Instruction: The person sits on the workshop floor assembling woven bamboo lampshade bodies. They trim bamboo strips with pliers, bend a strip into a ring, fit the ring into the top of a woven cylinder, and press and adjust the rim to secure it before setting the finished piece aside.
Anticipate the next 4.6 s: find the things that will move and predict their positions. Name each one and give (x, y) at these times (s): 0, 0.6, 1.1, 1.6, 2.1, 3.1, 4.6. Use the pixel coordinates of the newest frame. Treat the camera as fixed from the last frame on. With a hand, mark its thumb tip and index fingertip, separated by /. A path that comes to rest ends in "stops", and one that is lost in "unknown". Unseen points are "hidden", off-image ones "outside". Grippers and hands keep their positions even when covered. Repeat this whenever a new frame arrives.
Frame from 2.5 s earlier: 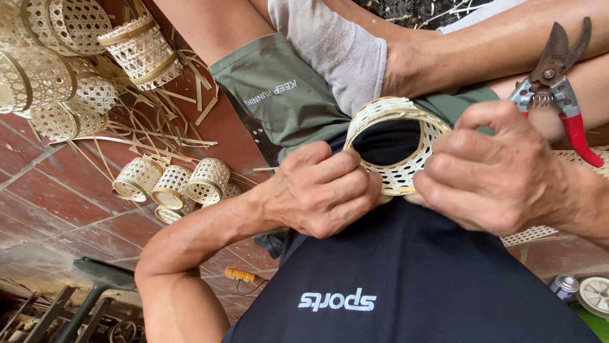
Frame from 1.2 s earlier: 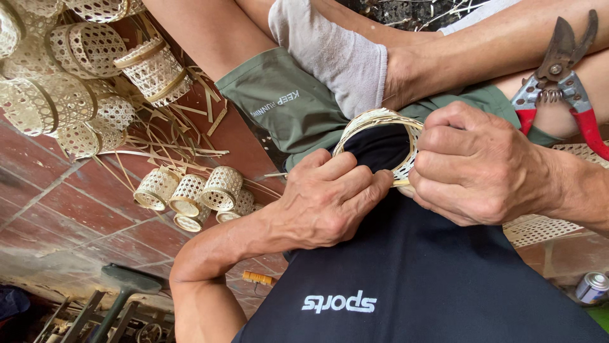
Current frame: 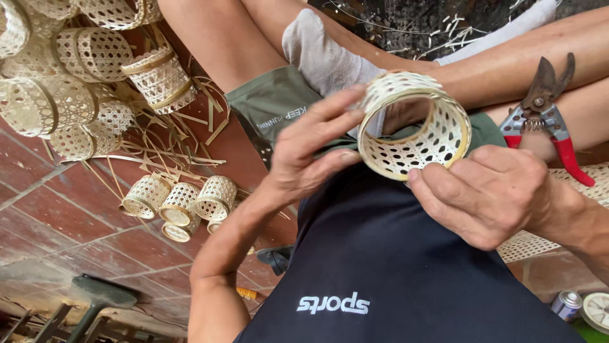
woven bamboo cylinder with rim: (413, 127) (393, 133) (392, 127) (394, 118) (380, 110) (379, 99) (384, 74)
left hand: (355, 154)/(357, 111) (360, 113)/(374, 93) (359, 120)/(366, 87) (360, 105)/(359, 93) (350, 104)/(348, 80) (363, 157)/(368, 137) (412, 133)/(407, 122)
right hand: (433, 184)/(422, 171) (415, 128)/(416, 98) (414, 92)/(421, 97) (413, 82)/(423, 87) (425, 73)/(421, 53) (401, 143)/(402, 127) (424, 89)/(432, 71)

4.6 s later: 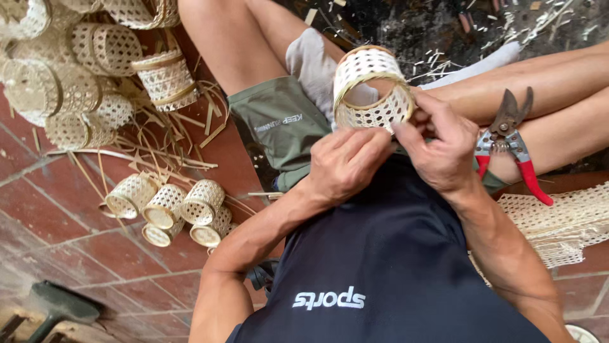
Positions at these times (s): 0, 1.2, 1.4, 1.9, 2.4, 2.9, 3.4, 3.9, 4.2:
woven bamboo cylinder with rim: (372, 91) (364, 118) (362, 118) (356, 121) (354, 120) (351, 128) (414, 38) (395, 25) (420, 16)
left hand: (394, 145)/(390, 132) (358, 94)/(340, 98) (345, 102)/(342, 98) (339, 110)/(334, 109) (332, 101)/(323, 100) (313, 138)/(317, 118) (376, 112)/(380, 96) (359, 68)/(359, 38) (354, 72)/(363, 67)
right hand: (406, 108)/(413, 92) (372, 103)/(370, 85) (383, 98)/(382, 74) (383, 102)/(384, 77) (386, 112)/(392, 89) (392, 150)/(392, 114) (438, 89)/(469, 55) (429, 49)/(436, 23) (425, 66)/outside

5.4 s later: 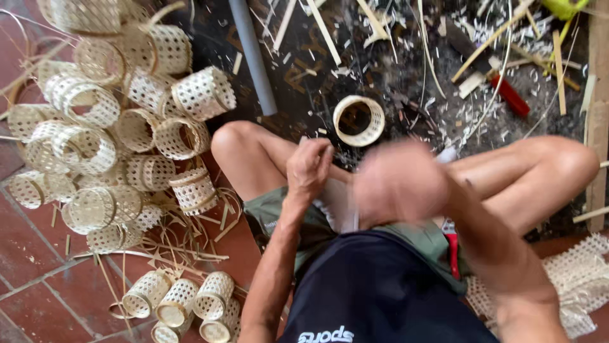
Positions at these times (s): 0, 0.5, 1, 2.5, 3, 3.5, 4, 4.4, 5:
woven bamboo cylinder with rim: (359, 121) (359, 121) (359, 121) (359, 126) (360, 129) (366, 130) (363, 115) (364, 118) (373, 111)
round woven bamboo base disc: hidden hidden (380, 5) (354, 117) (355, 125) (361, 123) (363, 110) (364, 113) (377, 104)
left hand: (331, 148)/(328, 144) (347, 145)/(342, 139) (348, 136)/(338, 123) (338, 127)/(342, 116) (334, 133)/(344, 121) (338, 125)/(337, 111) (343, 95)/(350, 98) (344, 94)/(357, 100) (344, 92)/(359, 96)

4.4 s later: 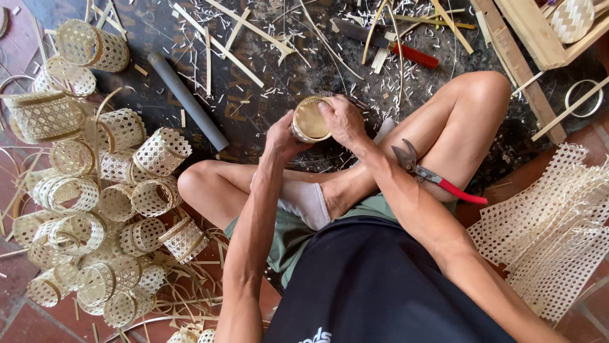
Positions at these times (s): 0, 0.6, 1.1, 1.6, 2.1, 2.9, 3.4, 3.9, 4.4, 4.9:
woven bamboo cylinder with rim: (312, 120) (317, 111) (313, 119) (330, 126) (314, 138) (313, 142) (316, 127) (308, 128) (308, 136) (309, 141)
round woven bamboo base disc: (313, 116) (321, 105) (313, 115) (332, 123) hidden hidden hidden hidden hidden hidden
left hand: (293, 107)/(307, 108) (292, 105)/(307, 104) (289, 109)/(295, 110) (310, 120)/(313, 118) (296, 115)/(302, 115) (296, 117)/(301, 119) (292, 110)/(300, 109) (290, 109)/(298, 111) (293, 117)/(297, 118) (296, 114)/(302, 118)
right hand: (317, 98)/(321, 94) (299, 155)/(312, 108) (310, 142)/(311, 136) (326, 147)/(319, 123) (317, 159)/(310, 150) (303, 164)/(303, 138) (313, 159)/(312, 135) (307, 150)/(296, 129) (310, 162)/(307, 147) (310, 160)/(305, 141)

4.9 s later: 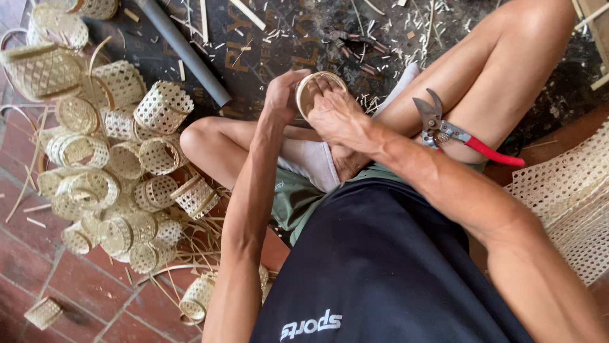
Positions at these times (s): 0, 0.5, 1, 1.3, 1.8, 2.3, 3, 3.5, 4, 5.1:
woven bamboo cylinder with rim: (321, 96) (323, 96) (315, 106) (318, 89) (318, 96) (321, 96) (314, 92) (324, 93) (322, 93) (335, 97)
left hand: (307, 65)/(314, 69) (305, 70)/(310, 73) (301, 79)/(307, 80) (291, 68)/(301, 65) (299, 69)/(305, 75) (302, 64)/(310, 63) (296, 67)/(304, 69) (304, 68)/(308, 67) (304, 71)/(305, 71) (317, 97)/(314, 88)
right hand: (322, 118)/(317, 97) (313, 119)/(310, 98) (315, 130)/(304, 103) (315, 117)/(314, 100) (318, 119)/(308, 96) (326, 121)/(319, 100) (319, 119)/(310, 96) (326, 124)/(316, 90) (321, 123)/(312, 95) (354, 91)/(352, 78)

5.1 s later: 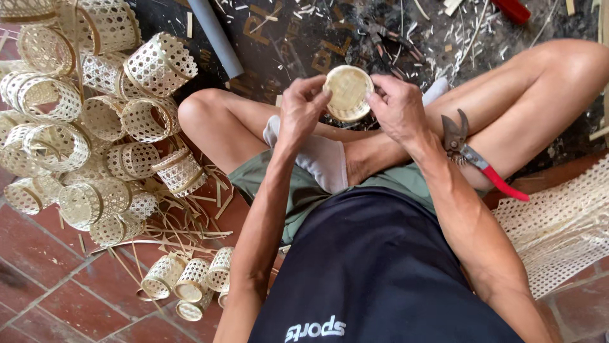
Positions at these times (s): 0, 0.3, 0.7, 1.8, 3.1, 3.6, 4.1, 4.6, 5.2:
woven bamboo cylinder with rim: (348, 93) (354, 96) (353, 92) (364, 228) (352, 174) (347, 151) (345, 96) stops
round woven bamboo base disc: (348, 91) (351, 91) (350, 89) hidden (354, 170) (349, 148) (340, 92) (346, 89) (345, 89)
left hand: (330, 89)/(328, 78) (336, 111)/(326, 77) (362, 124)/(360, 108) (361, 244)/(361, 226) (353, 223)/(358, 210) (342, 195)/(350, 184) (339, 135)/(346, 119) (326, 107)/(317, 95) (340, 126)/(341, 114)
right hand: (370, 91)/(371, 77) (392, 92)/(389, 81) (391, 96)/(384, 85) (386, 234)/(374, 222) (384, 220)/(375, 207) (368, 197)/(361, 185) (389, 75)/(391, 62) (375, 85)/(375, 75) (362, 125)/(361, 108)

